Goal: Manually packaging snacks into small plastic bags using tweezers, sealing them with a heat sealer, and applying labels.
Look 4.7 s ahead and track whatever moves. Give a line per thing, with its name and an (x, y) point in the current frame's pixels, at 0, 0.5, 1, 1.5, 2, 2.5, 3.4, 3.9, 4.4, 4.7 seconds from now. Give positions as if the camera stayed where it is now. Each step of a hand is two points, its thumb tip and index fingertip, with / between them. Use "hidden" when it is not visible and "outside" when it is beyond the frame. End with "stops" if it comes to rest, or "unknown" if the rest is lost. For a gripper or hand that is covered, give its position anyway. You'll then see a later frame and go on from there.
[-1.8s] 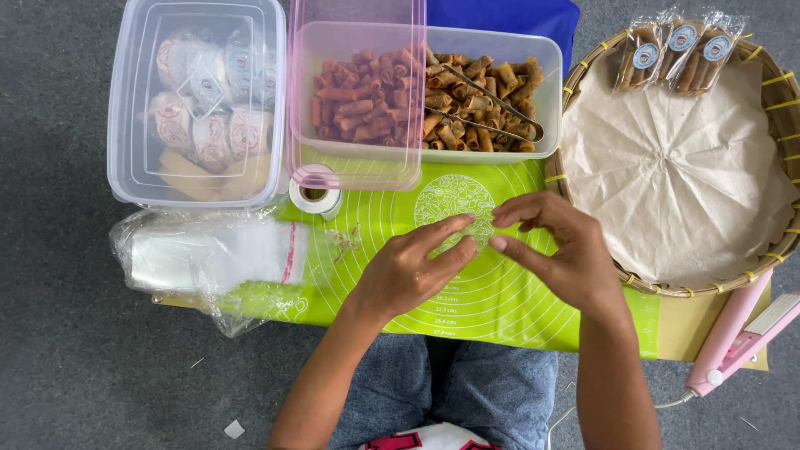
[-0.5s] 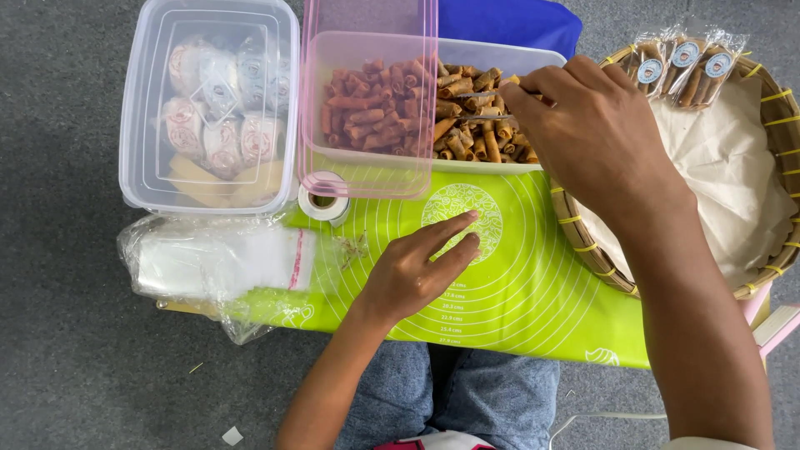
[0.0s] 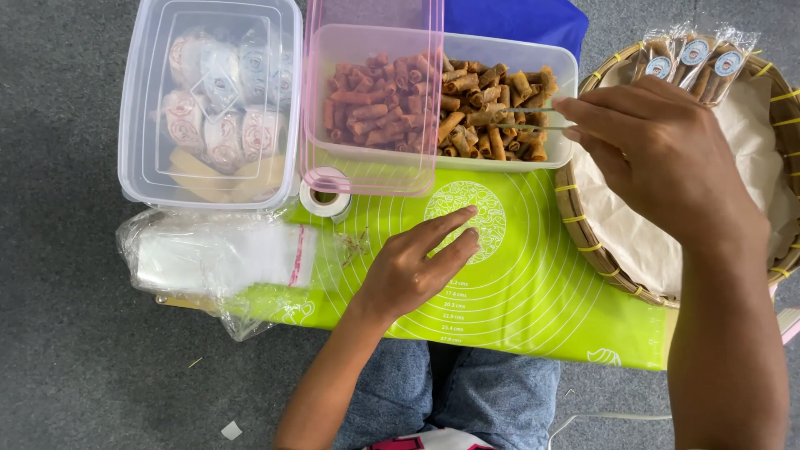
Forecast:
metal tongs: (540, 119) (556, 239) (540, 245) (536, 256) (525, 275) (509, 272) (494, 249) (496, 246) (497, 252) (504, 246)
small clear plastic bag: (460, 233) (463, 229) (463, 236) (462, 254) (465, 269) (458, 263) (446, 240) (459, 237) stops
brown rolled snack: (486, 119) (505, 239) (489, 244) (487, 254) (473, 278) (458, 265) (430, 242) (449, 241) (442, 241) (442, 241)
left hand: (460, 241)/(464, 231) (464, 243)/(468, 232) (472, 250)/(476, 233) (483, 280)/(484, 209) (476, 313)/(499, 251) (477, 277)/(496, 240) (449, 262)/(448, 188) (460, 234)/(472, 205) (444, 222)/(461, 196) (441, 224)/(459, 199)
right hand: (731, 154)/(715, 127) (724, 256)/(702, 227) (592, 267)/(562, 235) (601, 287)/(566, 250) (582, 305)/(546, 263) (550, 288)/(527, 262) (523, 262)/(511, 243) (526, 261)/(510, 237) (529, 269)/(513, 243) (545, 267)/(528, 238)

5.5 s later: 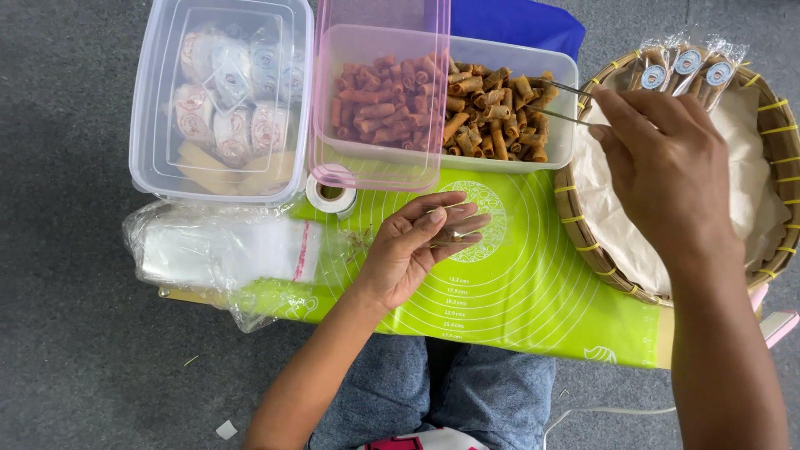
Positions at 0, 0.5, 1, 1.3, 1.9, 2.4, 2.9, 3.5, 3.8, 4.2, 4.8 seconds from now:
metal tongs: (575, 104) (540, 109) (515, 75) (548, 82) (574, 228) (525, 229) (528, 233) (534, 234) (501, 234) (605, 183) (512, 68)
brown rolled snack: hidden hidden hidden (505, 81) (537, 212) (460, 225) (465, 235) (469, 235) (458, 234) (443, 227) (446, 224)
left hand: (440, 215)/(459, 197) (443, 219)/(459, 198) (437, 213)/(457, 196) (433, 212)/(454, 195) (428, 208)/(448, 192) (423, 207)/(448, 191) (437, 216)/(459, 204) (442, 224)/(466, 201) (445, 225)/(465, 197) (431, 215)/(440, 210) (434, 215)/(441, 208)
right hand: (606, 125)/(599, 91) (564, 120)/(554, 93) (540, 69)/(523, 57) (580, 87)/(568, 70) (602, 250)/(592, 214) (542, 251)/(530, 209) (581, 250)/(549, 222) (576, 258)/(556, 227) (538, 251)/(513, 225) (641, 203)/(623, 169) (535, 52)/(514, 37)

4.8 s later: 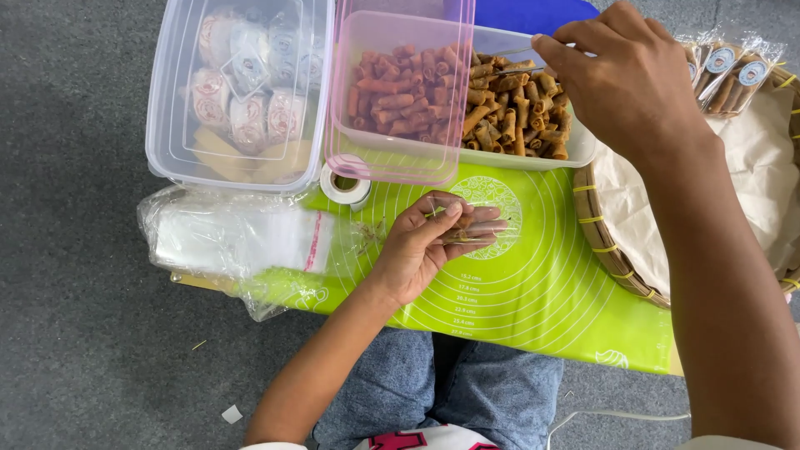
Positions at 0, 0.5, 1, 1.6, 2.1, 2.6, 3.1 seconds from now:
metal tongs: (540, 67) (615, 134) (575, 228) (543, 224) (527, 225) (533, 225) (654, 149)
brown rolled snack: (519, 67) (562, 128) (530, 224) (486, 218) (468, 216) stops
left hand: (453, 213)/(460, 206) (452, 212)/(462, 203) (459, 218)/(471, 205) (458, 220)/(465, 205) (445, 204)/(479, 211) stops
right hand: (565, 52)/(544, 36) (666, 135)/(648, 127) (657, 256)/(612, 212) (595, 238)/(576, 214) (582, 246)/(555, 220) (590, 243)/(564, 227) (675, 165)/(672, 132)

